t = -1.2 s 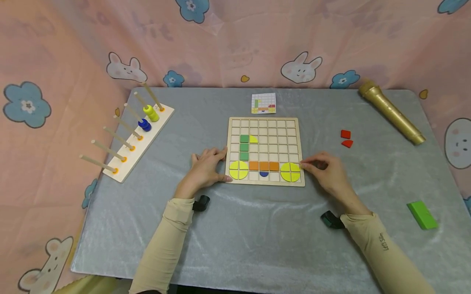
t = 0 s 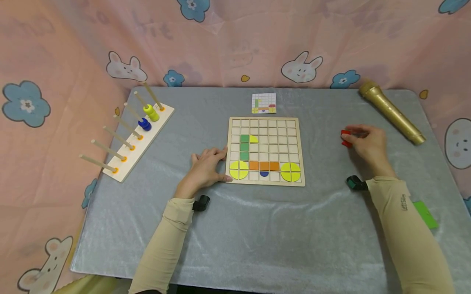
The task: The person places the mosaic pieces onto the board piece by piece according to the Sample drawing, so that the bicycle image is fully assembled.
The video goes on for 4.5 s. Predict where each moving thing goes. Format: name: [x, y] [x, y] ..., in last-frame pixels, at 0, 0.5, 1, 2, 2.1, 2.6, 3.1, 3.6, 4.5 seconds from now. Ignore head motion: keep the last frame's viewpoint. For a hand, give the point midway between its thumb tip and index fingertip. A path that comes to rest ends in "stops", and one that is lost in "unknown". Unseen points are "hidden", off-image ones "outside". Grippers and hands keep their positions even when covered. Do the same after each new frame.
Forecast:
red square mosaic piece: [345, 133] [347, 132] [316, 140] [294, 158] stops
red quarter-circle mosaic piece: [347, 145] [347, 145] [347, 145] [347, 145] [347, 145] [348, 144] [348, 143] [349, 144] [300, 149]
right hand: [349, 131] [349, 132] [323, 137] [299, 155] [300, 155] [324, 142] [349, 139] [350, 143] [308, 147]

